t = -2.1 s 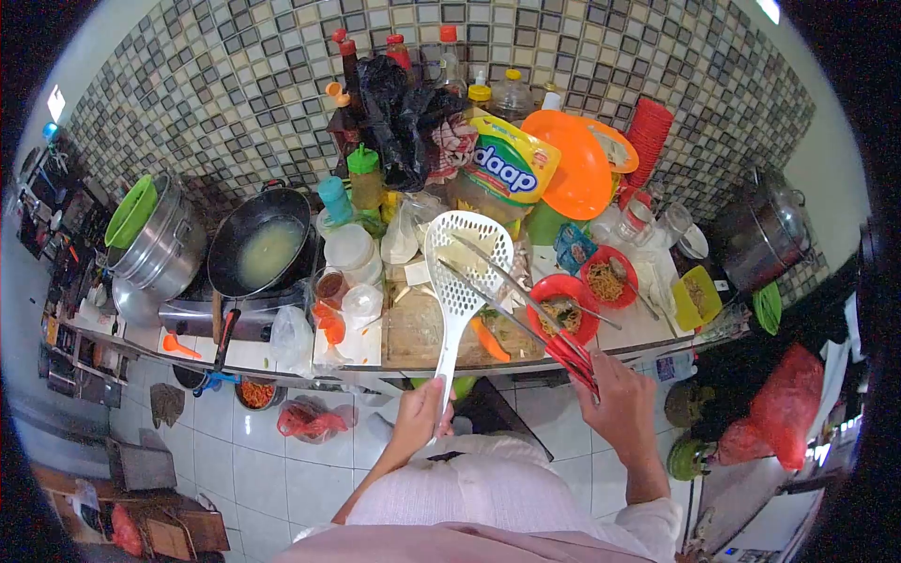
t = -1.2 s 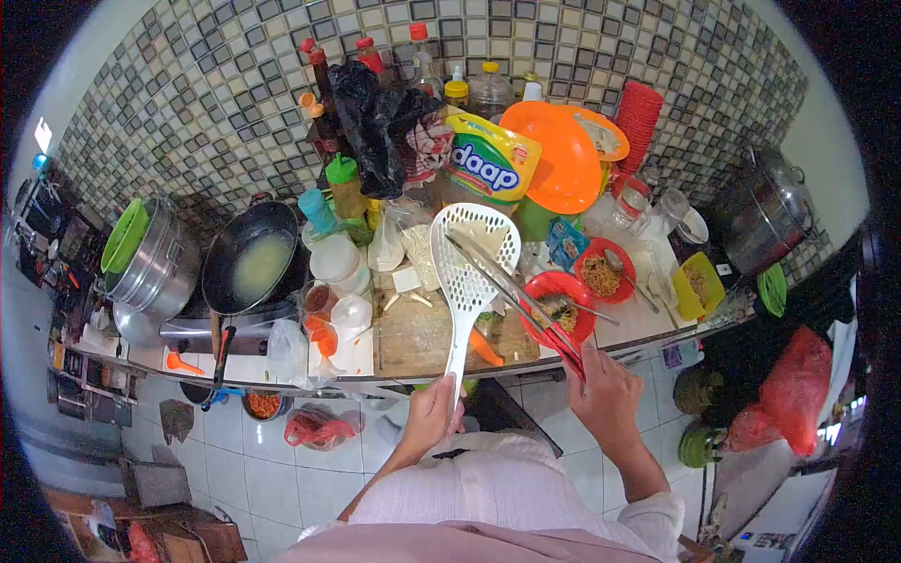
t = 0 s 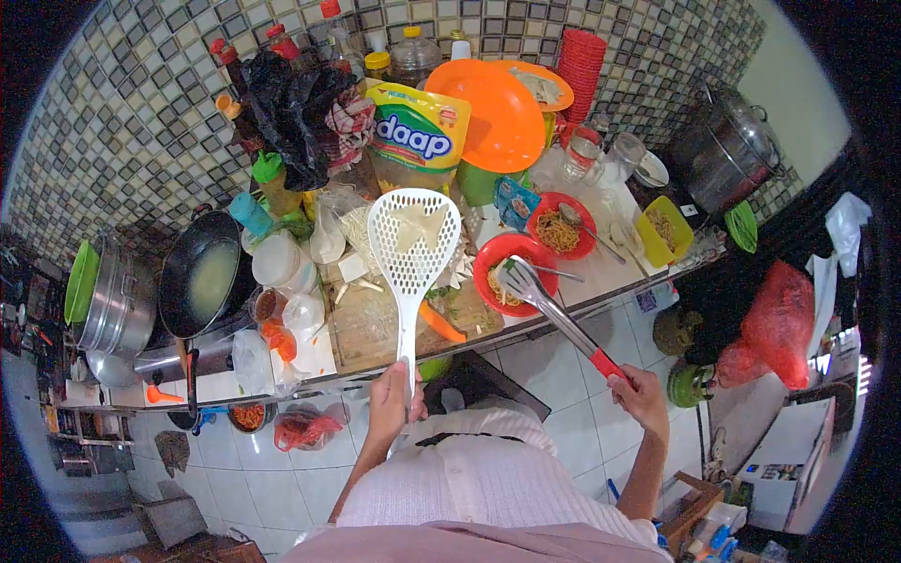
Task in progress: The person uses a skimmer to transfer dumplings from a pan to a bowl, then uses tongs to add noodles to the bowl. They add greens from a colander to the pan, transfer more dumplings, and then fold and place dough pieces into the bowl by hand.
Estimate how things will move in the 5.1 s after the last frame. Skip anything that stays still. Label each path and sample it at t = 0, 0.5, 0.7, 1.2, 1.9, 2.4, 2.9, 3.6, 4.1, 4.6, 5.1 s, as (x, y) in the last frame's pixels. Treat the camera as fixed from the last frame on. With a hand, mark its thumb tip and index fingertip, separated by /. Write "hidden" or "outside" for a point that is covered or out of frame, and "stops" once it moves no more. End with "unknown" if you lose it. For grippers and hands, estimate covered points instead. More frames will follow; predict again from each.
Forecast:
white plastic skimmer: (412, 267) (413, 273) (416, 274) (424, 278) (442, 275) (452, 273) stops
red-handled metal tongs: (566, 324) (563, 315) (564, 310) (580, 299) (540, 281) (532, 290) (541, 288) (593, 269) (591, 266) (572, 273) (518, 284)
pale cooked dumpling: (427, 222) (428, 225) (431, 227) (438, 232) (456, 234) (463, 235) (475, 230) (556, 225) (552, 227) (549, 225) (546, 223)
pale cooked dumpling: (410, 228) (411, 234) (413, 235) (422, 239) (438, 236) (447, 234) (450, 238) (450, 236) (453, 236) (451, 232) (453, 239)
left hand: (397, 363)/(417, 378) (399, 369)/(419, 385) (402, 369)/(421, 385) (407, 369)/(426, 385) (425, 370)/(438, 387) stops
right hand: (614, 377)/(616, 388) (610, 360)/(613, 369) (609, 354)/(617, 359) (621, 355)/(627, 349) (598, 330)/(596, 355) (585, 339)/(583, 362) (598, 345)/(594, 368) (625, 313)/(621, 332) (617, 310)/(626, 322) (622, 343)/(617, 366) (567, 345)/(576, 356)

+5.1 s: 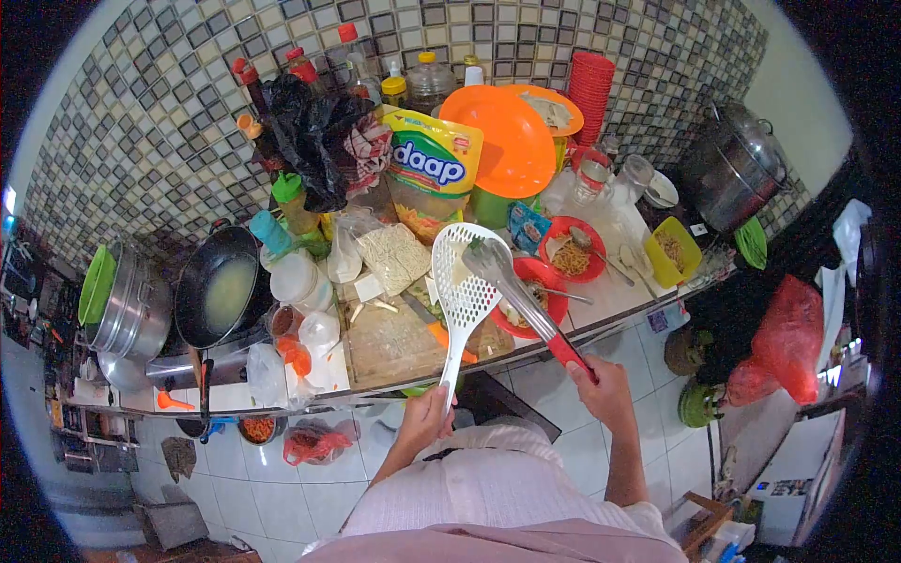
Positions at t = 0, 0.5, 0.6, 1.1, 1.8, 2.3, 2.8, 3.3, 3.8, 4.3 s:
white plastic skimmer: (465, 301) (461, 298) (461, 300) (463, 305) (476, 305) (496, 308) (490, 316) (485, 309) (493, 313) (490, 315)
red-handled metal tongs: (528, 307) (535, 306) (537, 307) (533, 309) (557, 319) (573, 335) (573, 351) stops
pale cooked dumpling: (466, 263) (461, 267) (462, 269) (474, 284) (493, 278) (521, 284) (526, 290) stops
pale cooked dumpling: (460, 274) (453, 280) (454, 282) (457, 289) (473, 287) (496, 292) (492, 299) (489, 292) (499, 296) (497, 297)
left hand: (442, 387)/(453, 404) (438, 389)/(450, 404) (439, 391)/(451, 406) (441, 394)/(452, 408) (450, 394)/(460, 409) (462, 396)/(466, 412) (455, 398)/(456, 414) stops
right hand: (574, 365)/(583, 376) (579, 372)/(584, 375) (578, 373)/(587, 376) (571, 375)/(585, 374) (589, 387)/(602, 388) (595, 401)/(604, 407) (599, 416)/(601, 426) (606, 419)/(602, 439) (598, 421)/(591, 438) (597, 427)/(592, 442)

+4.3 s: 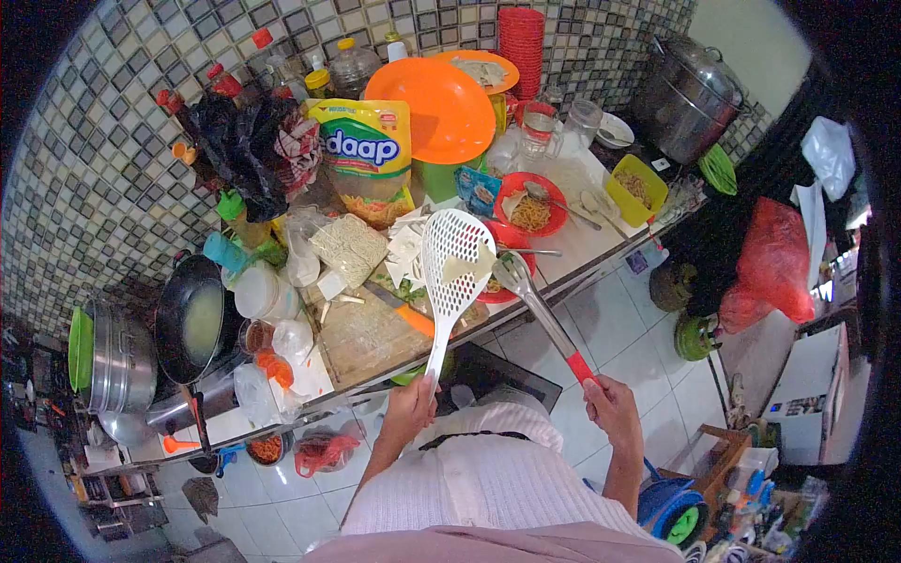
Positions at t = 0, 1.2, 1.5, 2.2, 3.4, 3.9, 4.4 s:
white plastic skimmer: (453, 287) (456, 281) (459, 278) (461, 278) (469, 271) (460, 266) (435, 264)
pale cooked dumpling: (483, 260) (484, 260) (487, 259) (487, 262) (494, 264) (500, 272) (500, 272)
pale cooked dumpling: (456, 267) (456, 264) (459, 263) (462, 263) (469, 258) (459, 251) (436, 247)
left hand: (430, 378)/(435, 394) (437, 373)/(440, 388) (437, 372)/(441, 387) (439, 373)/(440, 386) (448, 370)/(449, 377) (447, 366)/(445, 373) (435, 363)/(441, 378)
right hand: (588, 382)/(586, 398) (594, 377)/(593, 396) (594, 373)/(591, 394) (595, 381)/(593, 402) (603, 382)/(598, 403) (605, 381)/(604, 403) (597, 364)/(605, 371)

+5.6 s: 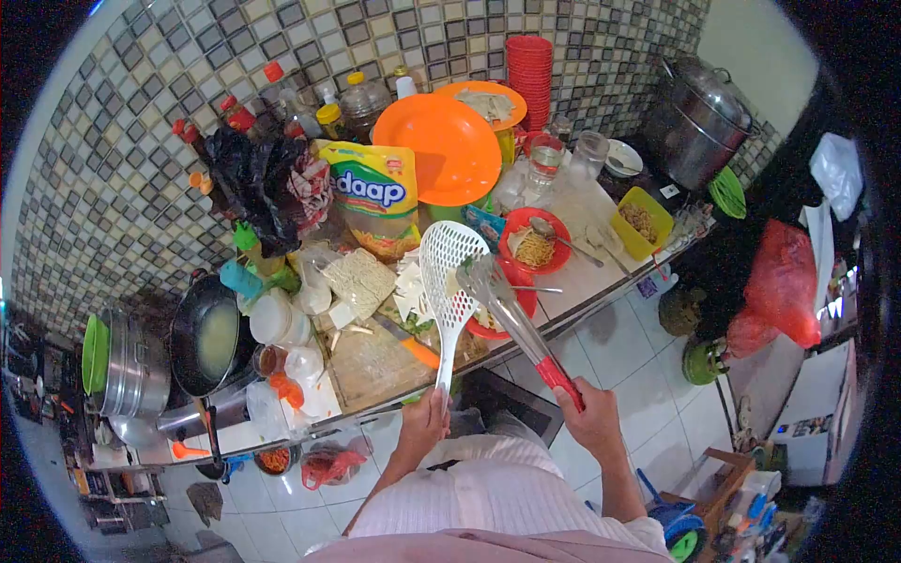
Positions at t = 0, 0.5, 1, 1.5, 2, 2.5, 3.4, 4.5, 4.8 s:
white plastic skimmer: (452, 297) (479, 291) (445, 294) (435, 301) (437, 294) (414, 288) (159, 455) (191, 363) (209, 359)
red-handled metal tongs: (520, 327) (521, 335) (573, 295) (568, 287) (573, 277) (502, 279) (263, 345) (235, 349) (243, 356)
pale cooked dumpling: (455, 283) (487, 270) (529, 243) (521, 250) (517, 253) (517, 253) hidden hidden hidden
left hand: (440, 393)/(448, 405) (449, 386)/(453, 398) (415, 382)/(425, 398) (403, 389)/(416, 406) (406, 384)/(419, 400) (378, 397)/(397, 411) (183, 510)/(197, 502) (174, 432)/(173, 432) (184, 408)/(179, 410)
right hand: (560, 390)/(571, 392) (557, 401)/(547, 423) (605, 361)/(597, 381) (602, 329)/(611, 340) (604, 329)/(618, 336) (555, 353)/(544, 365) (277, 401)/(284, 400) (218, 410)/(230, 393) (227, 416)/(236, 398)

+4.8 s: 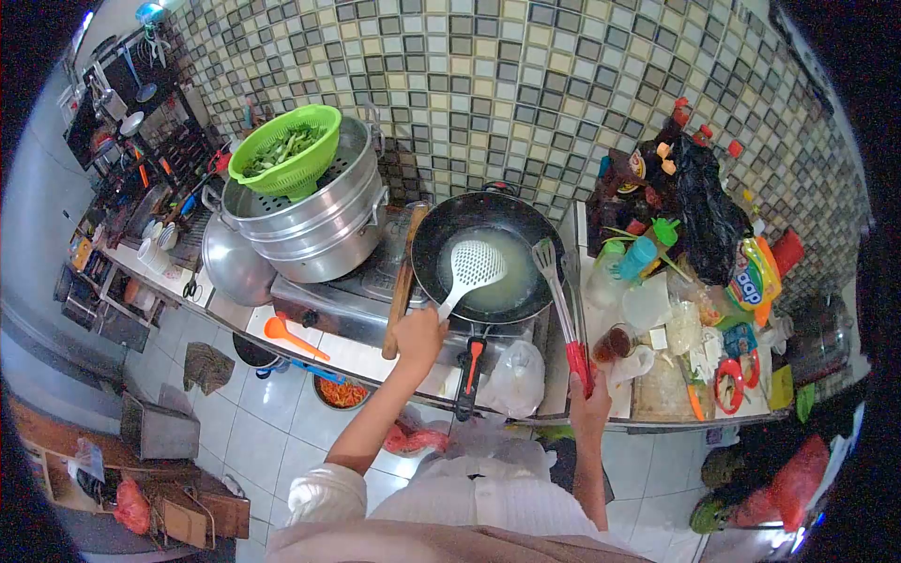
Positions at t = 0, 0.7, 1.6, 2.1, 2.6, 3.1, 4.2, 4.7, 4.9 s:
red-handled metal tongs: (565, 315) (407, 338) (373, 295) (375, 303) (371, 305) (385, 302) stops
left hand: (447, 321)/(428, 316) (417, 393)/(433, 387) (359, 344)/(373, 347) (356, 341)/(371, 344) (351, 325)/(365, 336) (331, 344)/(343, 343) (589, 453)/(584, 459) (705, 376)/(701, 371) (711, 365)/(708, 360)
right hand: (575, 377)/(589, 362) (425, 415)/(447, 377) (415, 479)/(411, 451) (419, 476)/(416, 455) (420, 477)/(421, 463) (429, 470)/(430, 459) (722, 346)/(723, 341) (733, 343)/(733, 343) (741, 358)/(738, 357)

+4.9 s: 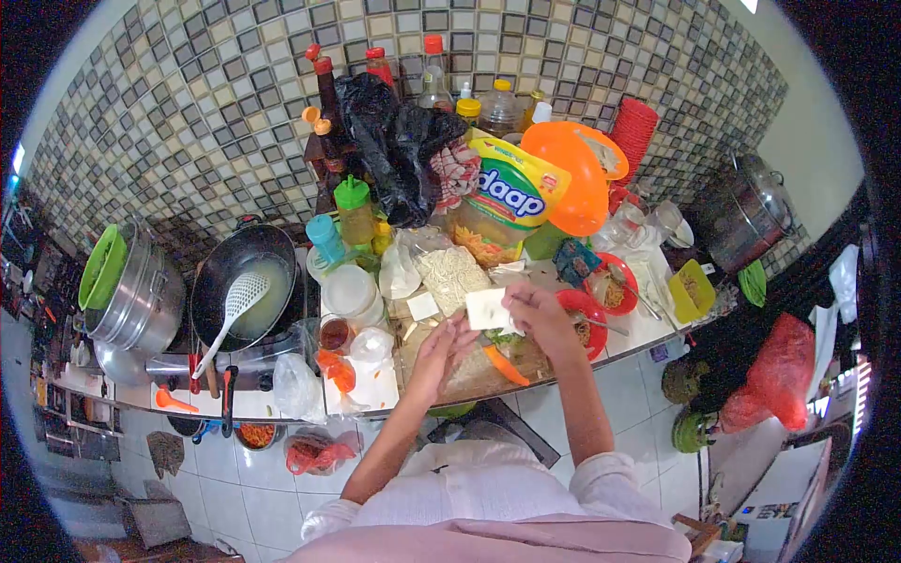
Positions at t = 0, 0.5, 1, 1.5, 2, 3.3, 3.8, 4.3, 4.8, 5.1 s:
white dough wrapper: (487, 308) (455, 340) (441, 347) (433, 379) (242, 308) (265, 320) stops
white dough wrapper: hidden hidden hidden hidden hidden hidden (507, 299) (424, 367) (297, 392) (246, 313)
white dough wrapper: hidden hidden hidden hidden hidden (518, 282) (511, 301) (443, 376) (425, 374) (427, 389)
left hand: (451, 327)/(462, 318) (438, 349)/(456, 347) (435, 355)/(438, 352) (423, 378)/(423, 374) (238, 306)/(238, 300) (323, 403)/(328, 395) (386, 392)/(391, 384) (432, 373)/(432, 372) (311, 372)/(307, 369) (246, 318)/(242, 318)
right hand: (507, 302)/(507, 300) (476, 351)/(476, 345) (459, 365)/(458, 352) (437, 375)/(435, 367) (447, 387)/(443, 376) (516, 286)/(521, 274) (510, 300)/(512, 294) (446, 364)/(449, 360) (435, 368)/(439, 364) (436, 383)/(440, 380)

